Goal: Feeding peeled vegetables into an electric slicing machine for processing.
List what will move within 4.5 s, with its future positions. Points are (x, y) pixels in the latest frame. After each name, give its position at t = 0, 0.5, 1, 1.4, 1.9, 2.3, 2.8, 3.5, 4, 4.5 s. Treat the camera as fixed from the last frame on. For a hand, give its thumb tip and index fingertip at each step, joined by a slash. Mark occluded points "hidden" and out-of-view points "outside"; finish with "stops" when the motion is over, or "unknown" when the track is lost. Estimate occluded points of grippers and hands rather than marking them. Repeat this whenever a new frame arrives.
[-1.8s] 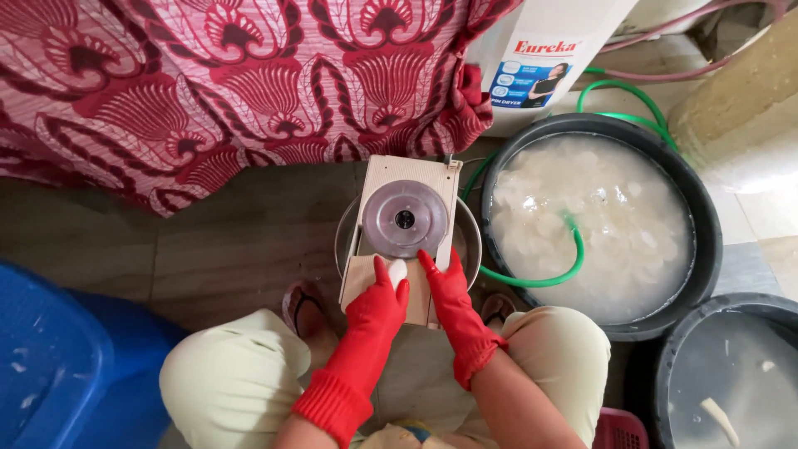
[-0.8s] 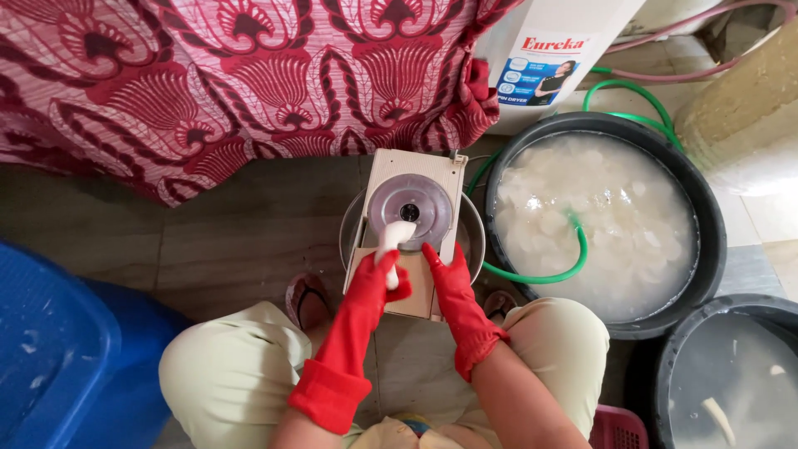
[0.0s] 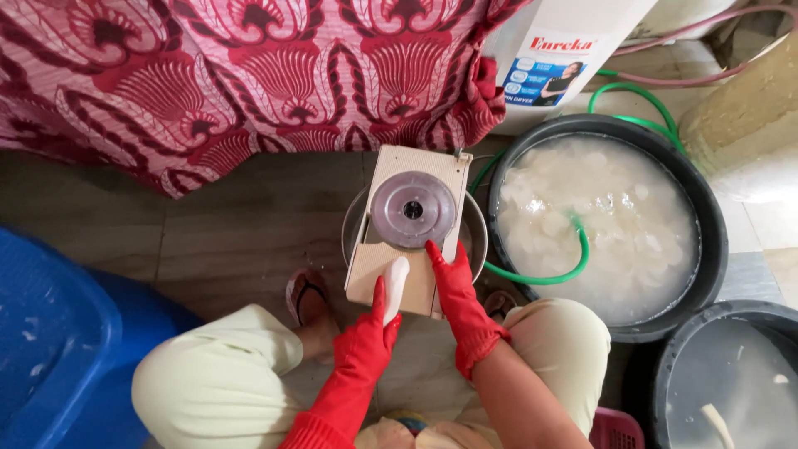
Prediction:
peeled white root vegetable: (394, 286) (415, 254) (410, 261) (397, 284) (398, 281) (410, 249) (412, 245) (403, 265) (407, 255) (413, 248)
left hand: (399, 319)/(380, 280) (419, 283)/(402, 245) (415, 290)/(398, 252) (401, 312)/(386, 273) (403, 310)/(386, 271) (413, 279)/(398, 242) (417, 273)/(401, 237) (409, 293)/(392, 256) (411, 283)/(394, 247) (415, 276)/(399, 241)
right hand: (430, 240)/(447, 234) (425, 231)/(456, 236) (423, 232)/(453, 237) (424, 230)/(455, 235) (427, 234)/(453, 235) (417, 229)/(454, 232) stops

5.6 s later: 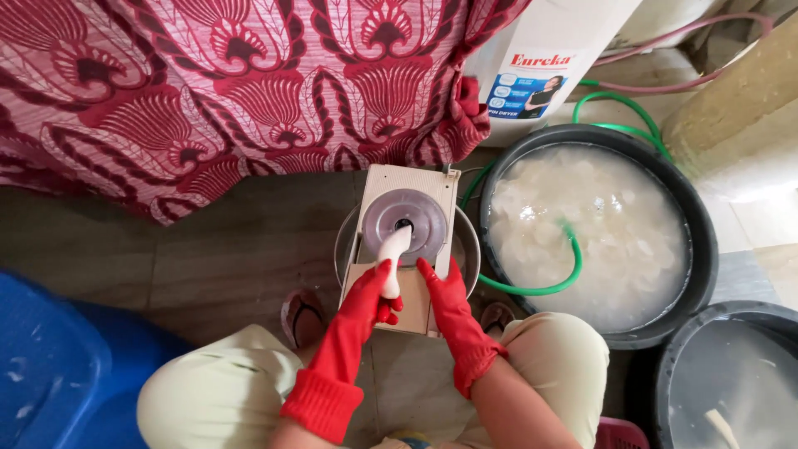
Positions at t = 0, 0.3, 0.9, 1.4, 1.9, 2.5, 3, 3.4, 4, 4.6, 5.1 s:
peeled white root vegetable: (390, 257) (379, 269) (392, 295) (394, 298) (404, 268) (394, 287) (398, 277) (401, 257) (403, 259) (400, 271) (404, 260)
left hand: (391, 265)/(396, 267) (375, 279)/(388, 276) (396, 322)/(383, 285) (397, 325)/(384, 291) (408, 295)/(398, 260) (400, 309)/(390, 273) (403, 299)/(393, 264) (406, 282)/(395, 249) (406, 285)/(396, 250) (403, 295)/(393, 261) (406, 283)/(396, 251)
right hand: (412, 252)/(445, 252) (411, 251)/(445, 252) (414, 280)/(443, 245) (412, 298)/(419, 262) stops

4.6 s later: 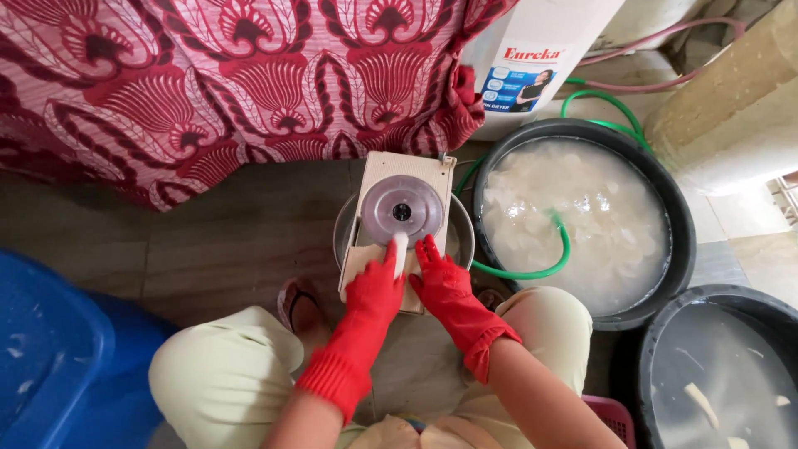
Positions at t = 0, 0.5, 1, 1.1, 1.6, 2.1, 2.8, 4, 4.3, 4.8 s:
peeled white root vegetable: (399, 253) (403, 243) (404, 240) (399, 263) (399, 252) (402, 238) (391, 250) (405, 242) (394, 272) (395, 265)
left hand: (402, 276)/(393, 244) (405, 265)/(394, 234) (408, 264)/(397, 232) (401, 284)/(392, 251) (402, 272)/(391, 242) (404, 262)/(393, 232) (390, 246)/(384, 242) (406, 266)/(395, 236) (397, 292)/(388, 260) (399, 284)/(389, 253)

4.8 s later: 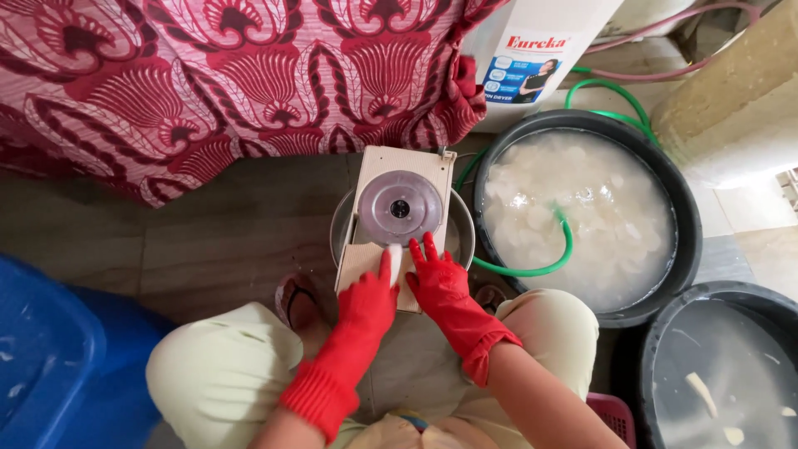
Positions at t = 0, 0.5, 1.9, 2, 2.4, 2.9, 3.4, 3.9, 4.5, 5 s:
peeled white root vegetable: (394, 263) (396, 260) (388, 272) (387, 279) (401, 230) (402, 225) (396, 235) (388, 267) (398, 242) (402, 228)
left hand: (398, 283)/(387, 250) (400, 279)/(389, 248) (392, 289)/(383, 260) (392, 298)/(385, 267) (407, 249)/(397, 222) (407, 243)/(397, 219) (401, 250)/(393, 226) (391, 278)/(382, 253) (402, 257)/(397, 233) (407, 242)/(401, 220)

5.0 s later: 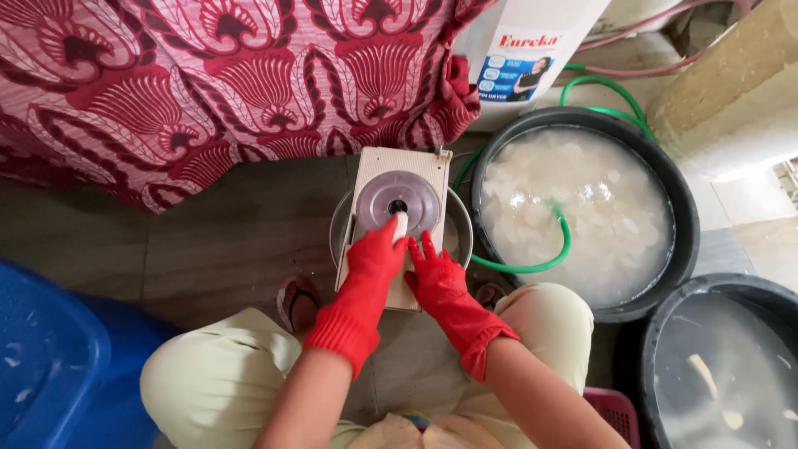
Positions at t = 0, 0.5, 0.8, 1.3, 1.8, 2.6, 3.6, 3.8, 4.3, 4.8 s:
peeled white root vegetable: (400, 227) (402, 226) (390, 267) (389, 270) (395, 263) (403, 232) (398, 241) (401, 218) (401, 219) (385, 268)
left hand: (406, 241)/(399, 219) (408, 240)/(401, 220) (395, 283)/(390, 261) (394, 283)/(390, 262) (399, 272)/(395, 254) (407, 246)/(399, 234) (402, 251)/(392, 242) (405, 220)/(395, 217) (403, 211)/(394, 214) (395, 274)/(385, 266)

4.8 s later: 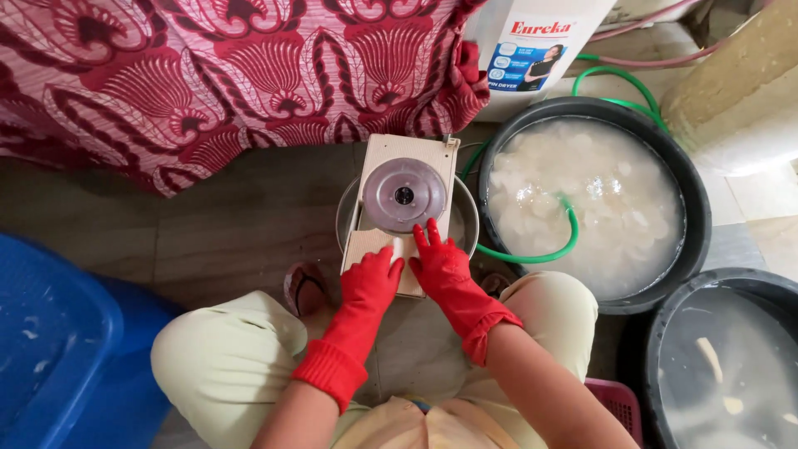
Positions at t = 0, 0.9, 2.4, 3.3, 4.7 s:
peeled white root vegetable: (391, 253) (400, 235) (406, 219) (404, 230) (405, 228)
left hand: (401, 260)/(391, 252) (406, 243)/(395, 243) (409, 217)/(396, 219) (410, 238)/(400, 243) (409, 234)/(400, 240)

